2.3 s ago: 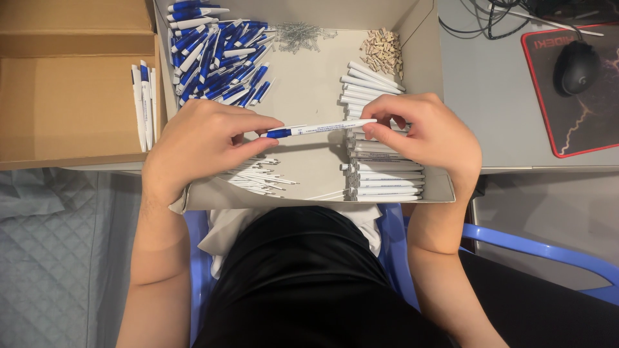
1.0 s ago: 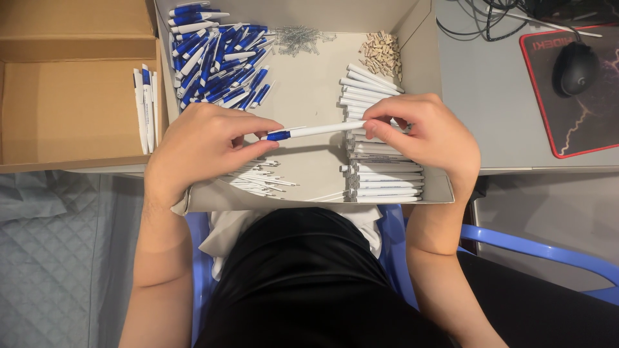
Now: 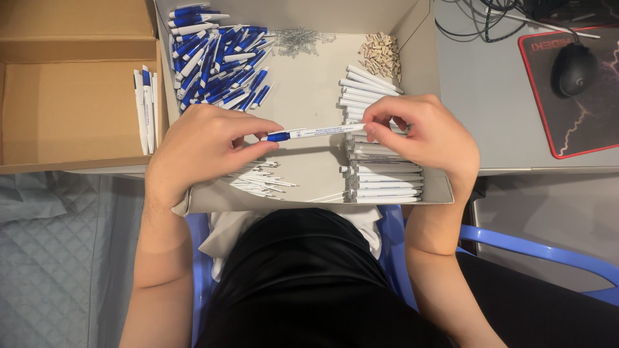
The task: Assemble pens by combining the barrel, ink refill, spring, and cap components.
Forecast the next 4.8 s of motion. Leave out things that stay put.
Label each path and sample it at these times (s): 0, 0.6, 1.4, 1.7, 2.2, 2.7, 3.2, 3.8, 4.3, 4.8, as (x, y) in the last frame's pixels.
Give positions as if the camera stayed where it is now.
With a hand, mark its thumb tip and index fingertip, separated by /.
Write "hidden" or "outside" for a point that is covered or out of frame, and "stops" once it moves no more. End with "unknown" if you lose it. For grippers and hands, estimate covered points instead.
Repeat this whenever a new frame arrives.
right hand: (372, 125)/(367, 130) (371, 127)/(368, 121) (367, 134)/(368, 121) (367, 130)/(368, 125) (370, 126)/(370, 135) (365, 131)/(366, 129) stops

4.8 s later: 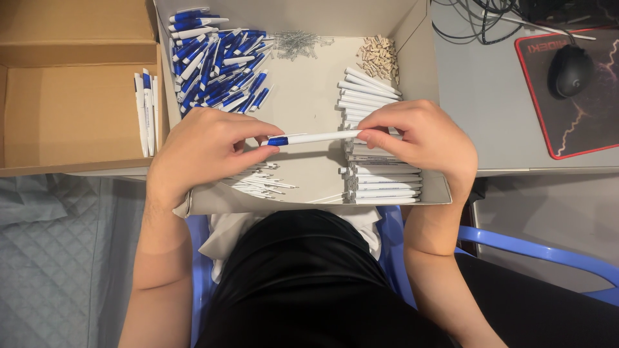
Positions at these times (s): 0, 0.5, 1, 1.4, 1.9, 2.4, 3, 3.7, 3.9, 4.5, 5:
white pen with blue cap: (316, 137) (316, 138) (317, 139) (316, 138) (316, 139) (141, 92) (90, 86) (127, 117) (132, 110) stops
left hand: (273, 148)/(279, 140) (274, 147)/(278, 141) (274, 149)/(279, 140) (271, 147)/(282, 137) (272, 147)/(282, 137) (103, 63)/(119, 60) (79, 41)/(82, 42) (124, 79)/(111, 71) (152, 71)/(155, 74) (245, 155)/(247, 156) (245, 163)/(245, 163)
right hand: (362, 134)/(363, 139) (361, 138)/(361, 136) (364, 132)/(363, 142) (363, 134)/(356, 135) (363, 133)/(358, 145) (358, 140)/(356, 141) (357, 139)/(354, 143) (356, 142)/(354, 144) (357, 146)/(351, 145) (426, 327)/outside unknown

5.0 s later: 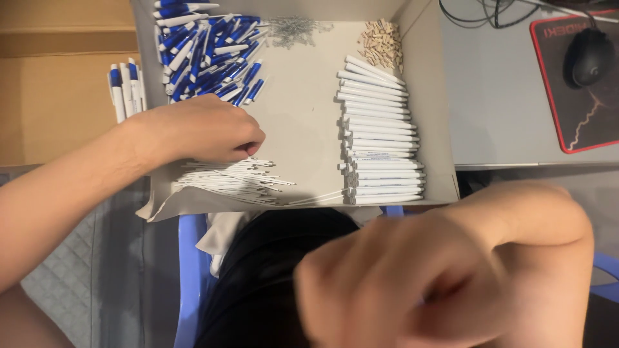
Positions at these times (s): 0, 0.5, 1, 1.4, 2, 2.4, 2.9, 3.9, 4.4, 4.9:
thin white ink refill: hidden hidden hidden hidden hidden (255, 106) (296, 122) (309, 109) stops
left hand: (242, 156)/(241, 156) (238, 153)/(236, 153) (238, 132)/(229, 134) (231, 131)/(225, 137) (228, 132)/(231, 141) (257, 116)/(260, 113) (297, 84)/(290, 75) (297, 72)/(302, 77) (301, 80)/(304, 84) (305, 99)/(301, 99)

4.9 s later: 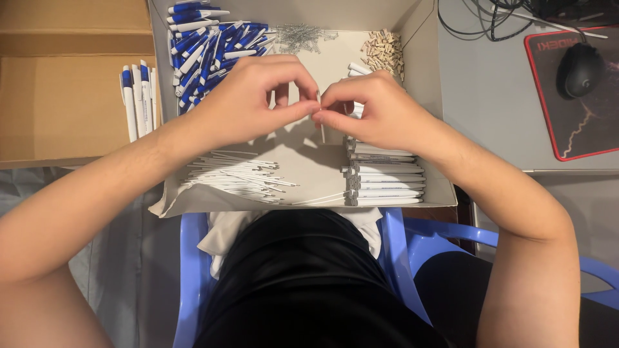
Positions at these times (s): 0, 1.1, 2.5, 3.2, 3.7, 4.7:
thin white ink refill: (321, 116) (317, 132) (316, 126) (313, 126) (313, 118) (296, 127)
left hand: (316, 105)/(313, 106) (304, 123)/(306, 124) (312, 129)/(307, 134) (311, 133)/(305, 139) (317, 121)/(309, 126) (317, 110)/(294, 140)
right hand: (316, 117)/(321, 123) (324, 123)/(327, 125) (359, 86)/(357, 88) (379, 64)/(374, 74) (378, 68)/(381, 75) (366, 69)/(360, 67)

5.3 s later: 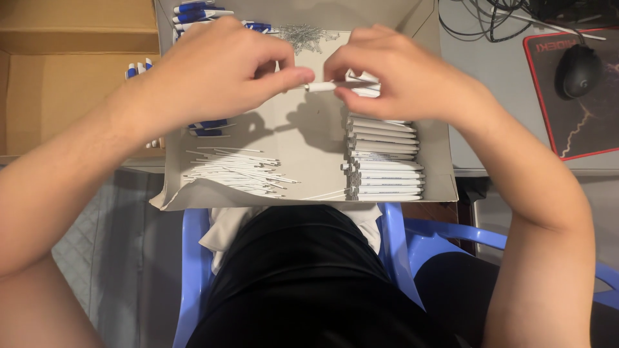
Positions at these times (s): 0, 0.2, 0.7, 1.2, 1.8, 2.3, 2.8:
thin white ink refill: (298, 88) (287, 96) hidden hidden hidden hidden hidden
white pen barrel: (340, 86) (323, 101) (318, 112) (320, 119) (324, 121) (320, 126) (316, 125)
blue and white pen cap: hidden hidden (258, 48) (285, 89) (287, 118) hidden hidden
left hand: (308, 75)/(269, 93) (317, 43)/(273, 76) (264, 47)/(271, 49) (296, 87)/(305, 84) (307, 115)/(336, 114) (312, 118)/(332, 119) (313, 117)/(321, 117)
right hand: (338, 91)/(330, 84) (323, 105)/(311, 99) (320, 118)/(316, 111) (321, 128)/(320, 124) (340, 113)/(333, 106) (378, 49)/(374, 54) (399, 29)/(398, 37)

